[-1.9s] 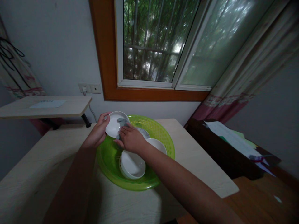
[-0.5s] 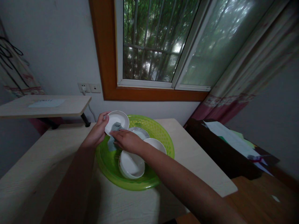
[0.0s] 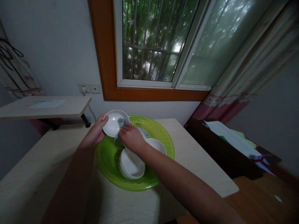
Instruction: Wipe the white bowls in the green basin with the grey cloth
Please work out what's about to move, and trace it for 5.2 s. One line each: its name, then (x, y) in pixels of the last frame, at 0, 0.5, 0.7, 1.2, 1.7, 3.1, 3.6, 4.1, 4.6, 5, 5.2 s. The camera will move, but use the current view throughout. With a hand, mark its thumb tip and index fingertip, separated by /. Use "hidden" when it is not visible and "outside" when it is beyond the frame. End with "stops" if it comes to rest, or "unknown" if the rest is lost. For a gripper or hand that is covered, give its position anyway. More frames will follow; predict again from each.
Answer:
grey cloth: (120, 129) (122, 121) (122, 123) (116, 130) (122, 121) (116, 132) (114, 133) (115, 130) (112, 134) (115, 131) (116, 132)
right hand: (121, 135)/(121, 134) (124, 133)/(125, 133) (123, 135)/(123, 134) (115, 147)/(111, 132) (121, 134)/(120, 128) (114, 143)/(119, 125) (117, 141)/(114, 136) (115, 141)/(119, 125) (117, 140)/(114, 135) (118, 136)/(118, 125) (120, 136)/(121, 130)

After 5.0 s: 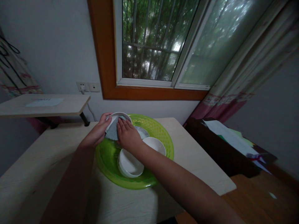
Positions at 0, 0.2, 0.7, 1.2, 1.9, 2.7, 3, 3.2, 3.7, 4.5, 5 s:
grey cloth: (114, 129) (116, 131) (119, 129) (122, 130) (117, 132) (114, 131) (112, 131) (117, 130) (112, 131) (118, 130) (112, 130)
left hand: (114, 116)/(113, 114) (112, 115)/(111, 113) (111, 117)/(112, 112) (111, 117)/(109, 115) (107, 114)/(107, 112) (109, 114)/(111, 110) stops
right hand: (118, 135)/(118, 124) (120, 135)/(120, 129) (121, 134)/(122, 135) (124, 132)/(125, 132) (117, 139)/(118, 132) (114, 143)/(113, 132) (109, 148)/(111, 131) (111, 142)/(117, 132) (111, 146)/(111, 132) (114, 137)/(122, 135) (110, 144)/(112, 131)

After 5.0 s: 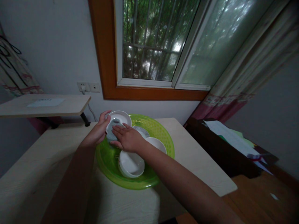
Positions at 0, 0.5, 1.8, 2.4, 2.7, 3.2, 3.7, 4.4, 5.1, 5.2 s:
grey cloth: (112, 130) (119, 130) (117, 132) (112, 131) (117, 130) (114, 131) (112, 132) (117, 131) (111, 136) (113, 135)
right hand: (111, 144)/(112, 131) (112, 137)/(121, 130) (121, 137)/(121, 137) (117, 138)/(115, 127) (122, 135)/(122, 130) (110, 144)/(112, 135) (109, 147)/(110, 130) (111, 141)/(122, 134) (111, 145)/(116, 138) (115, 142)/(120, 138)

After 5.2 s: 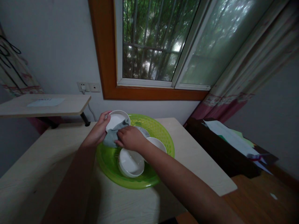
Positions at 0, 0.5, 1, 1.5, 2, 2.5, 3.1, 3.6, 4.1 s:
grey cloth: (114, 135) (122, 125) (122, 125) (113, 132) (116, 131) (121, 125) (116, 131) (114, 132) (121, 125)
right hand: (116, 142)/(121, 137) (126, 132)/(126, 132) (125, 131)/(125, 131) (112, 146)/(113, 135) (115, 141)/(117, 135) (119, 136)/(123, 131) (114, 141)/(118, 136) (112, 147)/(114, 134) (116, 136)/(123, 132)

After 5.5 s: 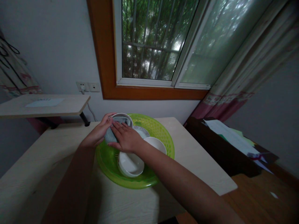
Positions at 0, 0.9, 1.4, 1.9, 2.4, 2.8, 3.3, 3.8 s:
white bowl: (121, 125) (116, 122) (115, 121) (116, 122) (115, 123) (116, 125) (118, 123) (118, 124)
grey cloth: (113, 132) (112, 137) (118, 127) (114, 134) (124, 118) (123, 118) (118, 127) (118, 128)
left hand: (113, 117)/(116, 114) (107, 113)/(109, 112) (106, 113)/(108, 112) (107, 114)/(109, 112) (113, 120)/(111, 113) (111, 116)/(112, 112) stops
right hand: (108, 145)/(112, 126) (113, 142)/(119, 138) (119, 137)/(121, 134) (117, 138)/(115, 134) (124, 133)/(125, 132) (125, 132)/(125, 133) (112, 148)/(110, 131) (114, 143)/(118, 126)

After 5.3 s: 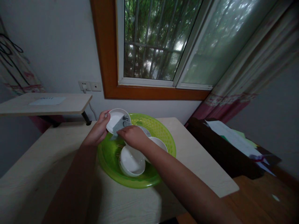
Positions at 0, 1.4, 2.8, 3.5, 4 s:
grey cloth: (119, 126) (120, 127) (114, 131) (118, 131) (121, 126)
right hand: (123, 136)/(121, 135) (112, 140)/(123, 134) (115, 142)/(117, 137) (121, 137)/(120, 135) (123, 135)/(124, 134)

